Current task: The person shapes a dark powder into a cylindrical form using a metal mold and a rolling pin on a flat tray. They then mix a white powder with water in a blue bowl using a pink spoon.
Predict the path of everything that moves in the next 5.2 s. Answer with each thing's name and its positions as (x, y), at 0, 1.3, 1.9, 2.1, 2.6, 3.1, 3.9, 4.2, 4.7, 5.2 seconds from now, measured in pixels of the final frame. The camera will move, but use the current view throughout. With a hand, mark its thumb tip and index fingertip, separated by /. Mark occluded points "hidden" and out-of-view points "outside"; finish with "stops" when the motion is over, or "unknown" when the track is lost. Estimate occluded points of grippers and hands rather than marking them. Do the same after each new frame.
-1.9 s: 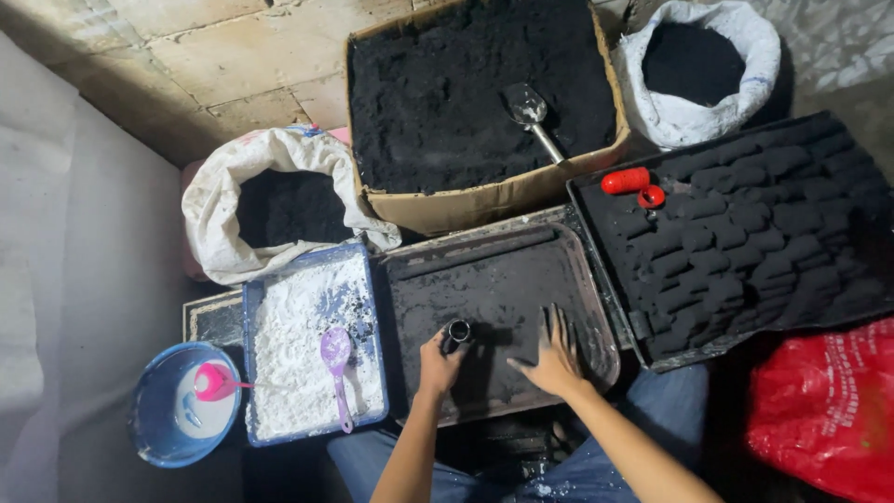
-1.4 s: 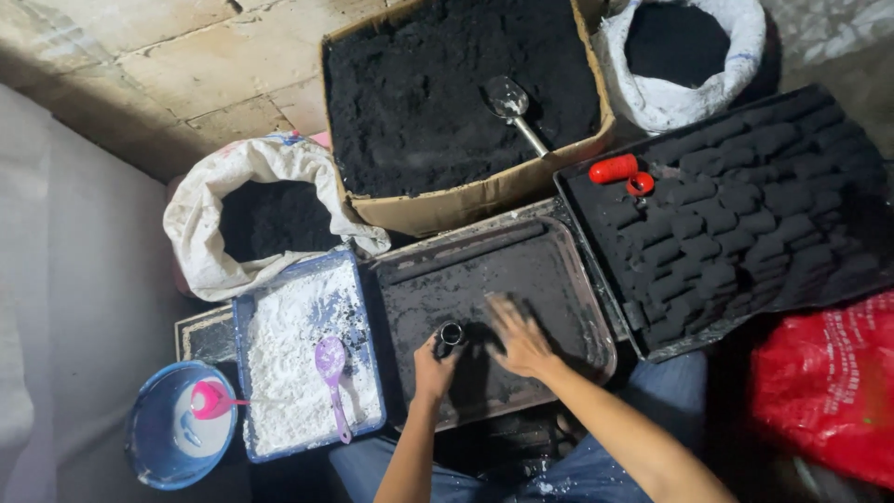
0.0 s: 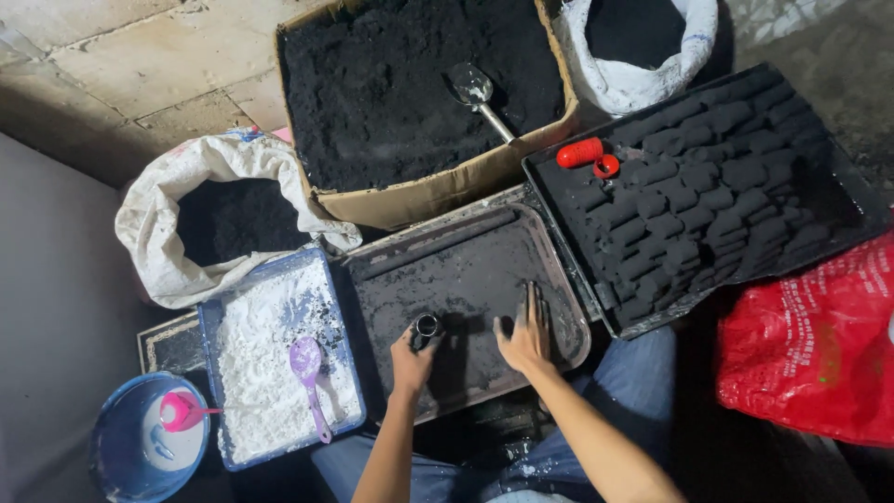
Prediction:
right hand: (495, 319)/(522, 295) (502, 325)/(544, 305) (514, 276)/(522, 265) (520, 264)/(534, 257) (488, 324)/(514, 307) (474, 340)/(469, 296) (487, 321)/(477, 304) (489, 315)/(487, 299) (481, 306)/(481, 297) (478, 318)/(475, 299)

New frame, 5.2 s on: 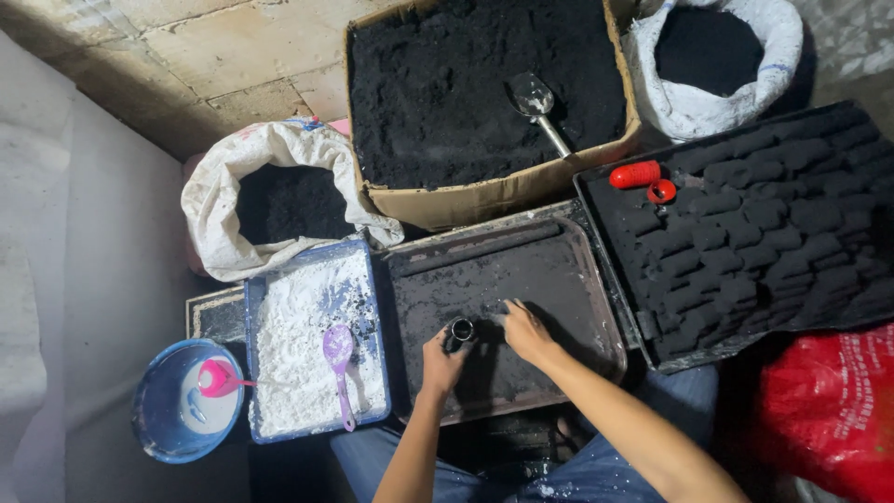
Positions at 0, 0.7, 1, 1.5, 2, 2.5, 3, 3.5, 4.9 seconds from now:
right hand: (509, 331)/(508, 311) (520, 334)/(525, 315) (516, 329)/(516, 302) (511, 322)/(514, 308) (503, 320)/(511, 308) (504, 325)/(506, 311) (517, 303)/(523, 284) (518, 305)/(522, 288) (505, 331)/(504, 311)

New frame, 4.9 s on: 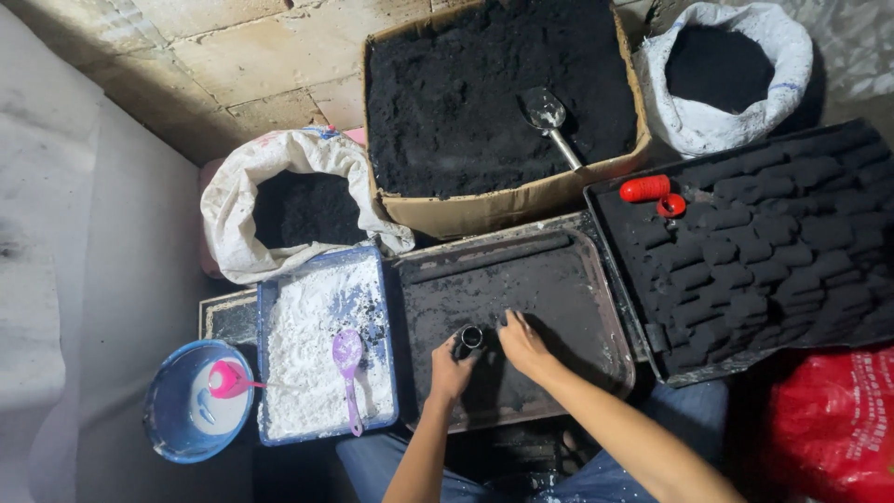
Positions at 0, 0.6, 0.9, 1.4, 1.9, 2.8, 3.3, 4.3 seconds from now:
right hand: (513, 339)/(511, 319) (472, 328)/(475, 319) (475, 339)/(479, 327) (476, 335)/(468, 323) (502, 322)/(503, 311) (476, 281)/(469, 264) (436, 284)/(439, 268) (446, 278)/(445, 273)

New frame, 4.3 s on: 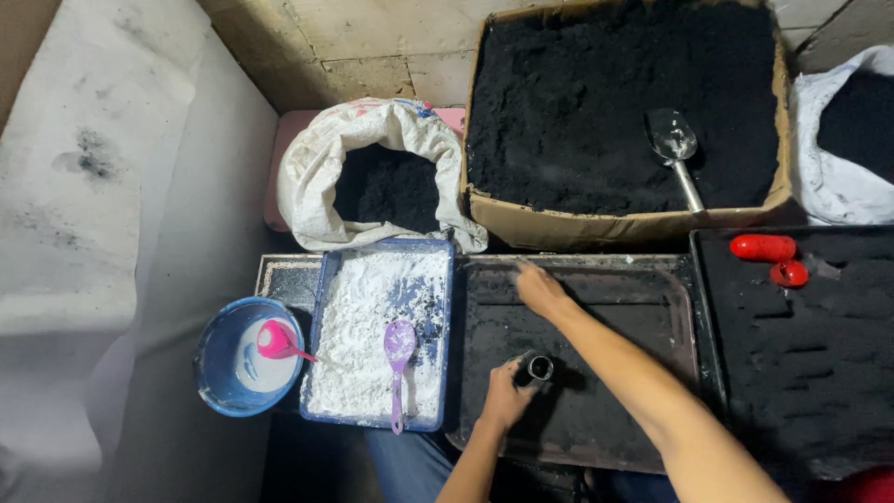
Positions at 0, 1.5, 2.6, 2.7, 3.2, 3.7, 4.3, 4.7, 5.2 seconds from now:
long dark rod (rolling pin): (573, 296) (573, 296) (696, 366) (662, 371) (569, 361) (572, 376) (582, 382) (641, 400) (602, 395)
left hand: (540, 382)/(542, 357) (548, 386)/(546, 364) (543, 388)/(542, 362) (548, 388)/(547, 363) (540, 386)/(540, 367) (543, 380)/(555, 360) (577, 370)/(555, 371) (574, 369)/(551, 345) (564, 362)/(545, 355)
right hand: (516, 293)/(513, 286) (589, 323)/(598, 307) (640, 339)/(644, 385) (615, 347)/(615, 360) (534, 351)/(548, 380) (528, 362)/(544, 389) (545, 369)/(560, 397) (590, 375)/(612, 417) (559, 376)/(577, 394)

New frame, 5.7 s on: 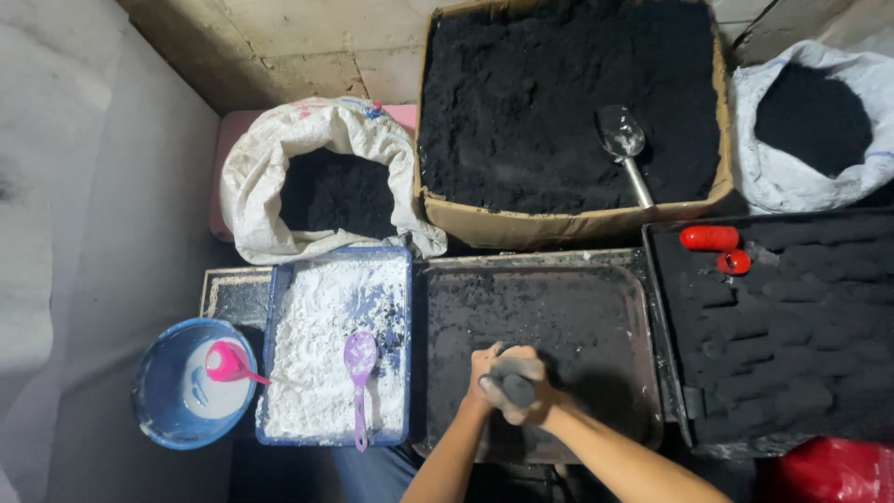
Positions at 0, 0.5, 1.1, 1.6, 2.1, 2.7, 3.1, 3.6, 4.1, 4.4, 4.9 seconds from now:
long dark rod (rolling pin): (514, 387) (559, 398) (520, 380) (517, 407) (544, 455) (542, 377) (567, 419) (529, 398) (559, 438) (556, 404) (533, 418)
left hand: (509, 357)/(504, 358) (519, 373)/(502, 344) (520, 365)/(506, 372) (499, 356)/(487, 367) (521, 364)/(494, 379) (528, 377)/(504, 380) (527, 387)/(504, 379) (507, 362)/(498, 376) (529, 391)/(512, 377) (528, 386)/(497, 378) (516, 376)/(499, 377)
right hand: (479, 366)/(493, 384) (513, 384)/(522, 401) (468, 372)/(499, 395) (477, 388)/(496, 406) (505, 444)/(536, 461) (496, 359)/(507, 374) (514, 391)/(519, 400) (509, 414)/(509, 425) (523, 409)/(514, 414) (518, 384)/(535, 412) (505, 396)/(510, 411)

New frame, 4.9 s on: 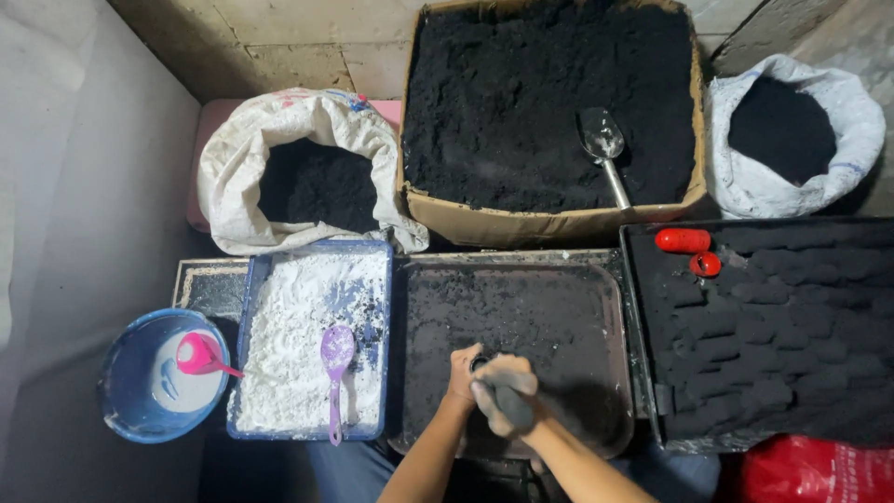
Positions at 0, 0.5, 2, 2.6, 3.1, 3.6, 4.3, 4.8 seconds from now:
long dark rod (rolling pin): (508, 401) (508, 376) (504, 393) (508, 407) (526, 371) (501, 381) (541, 365) (508, 368)
left hand: (495, 366)/(478, 367) (499, 367)/(482, 370) (482, 354)/(469, 365) (494, 354)/(482, 369) (495, 366)/(479, 367) (480, 359)/(474, 374) (496, 366)/(482, 363) (485, 359)/(476, 368)
right hand: (481, 379)/(487, 394) (465, 362)/(484, 389) (469, 368)/(491, 392) (476, 378)/(488, 403) (493, 355)/(489, 372) (467, 348)/(491, 375) (510, 355)/(524, 383) (476, 355)/(490, 378)

